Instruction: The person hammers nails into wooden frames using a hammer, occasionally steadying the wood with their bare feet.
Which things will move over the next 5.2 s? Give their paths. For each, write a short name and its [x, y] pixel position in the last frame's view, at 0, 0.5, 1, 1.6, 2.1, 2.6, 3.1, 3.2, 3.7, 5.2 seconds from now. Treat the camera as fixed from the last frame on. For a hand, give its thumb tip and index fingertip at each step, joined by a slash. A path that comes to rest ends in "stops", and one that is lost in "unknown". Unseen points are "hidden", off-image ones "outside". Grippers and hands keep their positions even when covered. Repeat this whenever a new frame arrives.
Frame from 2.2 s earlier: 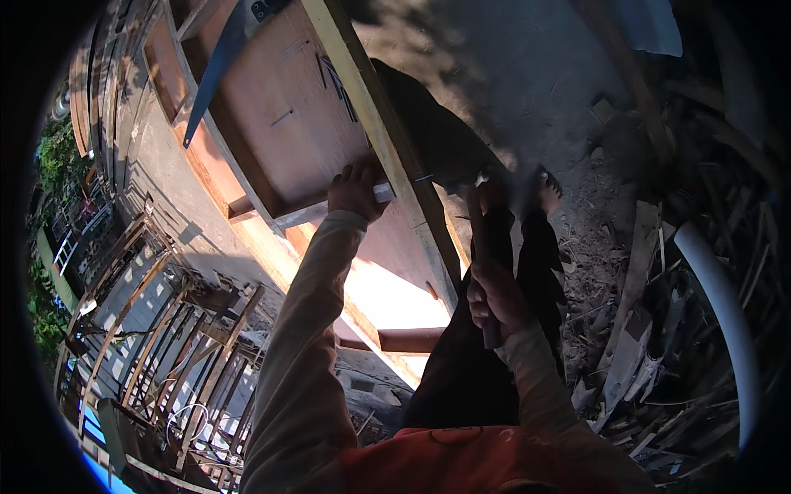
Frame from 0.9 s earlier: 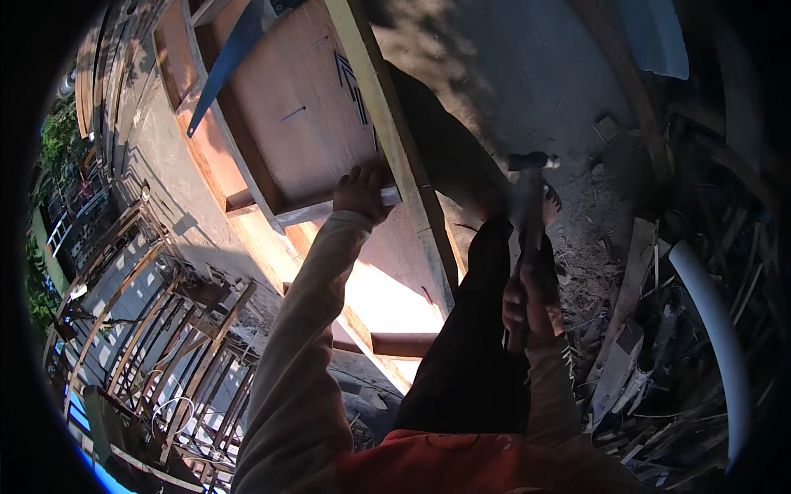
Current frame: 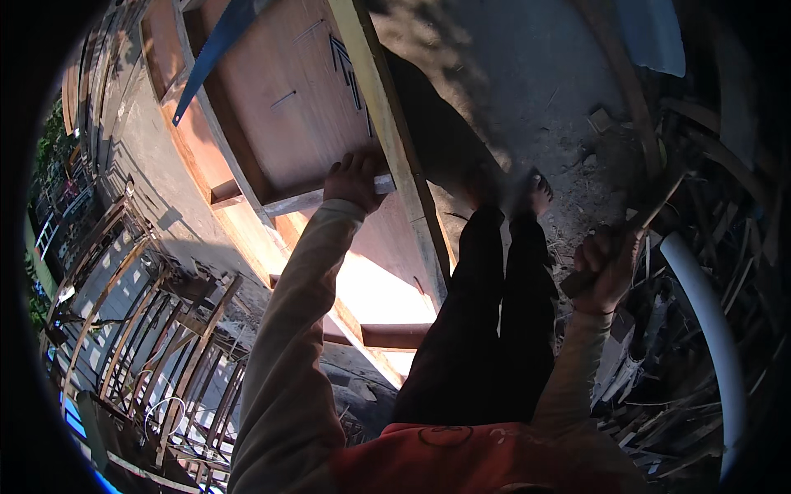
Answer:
ball-peen hammer with wooden handle: [640, 225] [594, 237] [448, 248] [642, 291] [492, 211] [543, 223] [664, 290] hidden hidden hidden
small handful of nails: hidden hidden hidden [377, 106] [370, 100] [356, 138] [378, 153] [392, 208] hidden [232, 1]
left hand: [389, 187]/[376, 157] [395, 183]/[384, 153] [392, 185]/[379, 157] [388, 132]/[378, 115] [371, 115]/[367, 114] [371, 147]/[356, 147] [370, 176]/[371, 165] [396, 213]/[396, 203] [412, 199]/[407, 183] outside
right hand: [620, 236]/[600, 233] [548, 230]/[530, 241] [498, 261]/[484, 273] [641, 292]/[638, 307] [500, 225]/[498, 243] [546, 223]/[529, 238] [650, 264]/[647, 281] [658, 263]/[657, 278] [704, 76]/[709, 89] unknown

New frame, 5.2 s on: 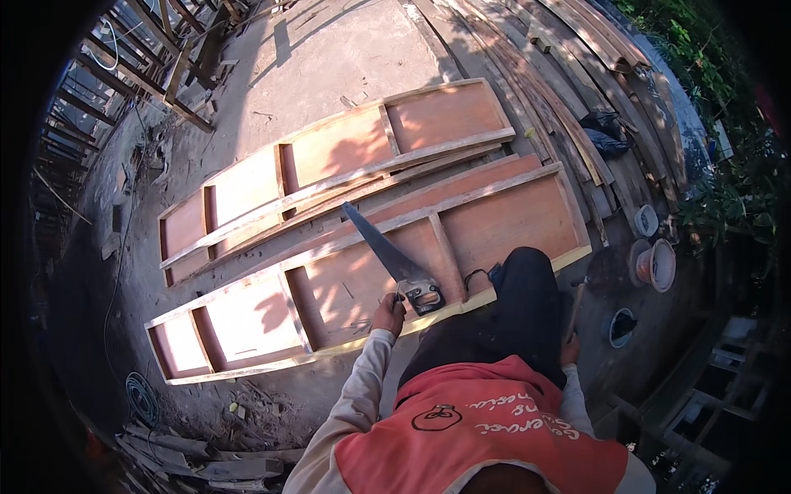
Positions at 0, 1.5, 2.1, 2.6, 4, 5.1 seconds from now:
ball-peen hammer with wooden handle: [573, 314] [433, 206] [441, 194] [447, 170] [441, 128] [440, 175]
small handful of nails: [398, 298] [421, 229] [424, 220] [414, 205] [423, 211] [406, 215]
left hand: [400, 304]/[402, 301] [422, 228]/[424, 225] [427, 220]/[430, 218] [418, 201]/[419, 202] [429, 208]/[429, 207] [401, 214]/[397, 213]
right hand: [561, 333]/[566, 332] [439, 229]/[438, 225] [437, 216]/[442, 214] [447, 184]/[449, 181] [437, 138]/[438, 131] [439, 168]/[440, 166]

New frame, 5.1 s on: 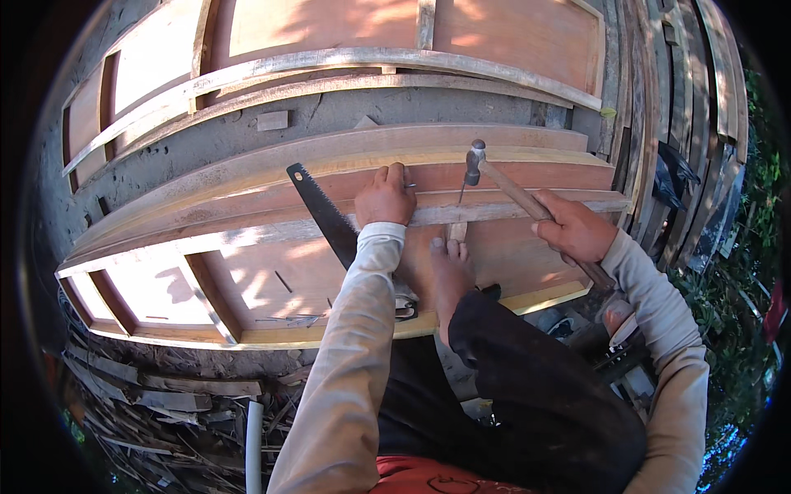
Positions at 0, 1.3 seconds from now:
right hand: [542, 203]/[534, 176] [538, 228]/[539, 229]

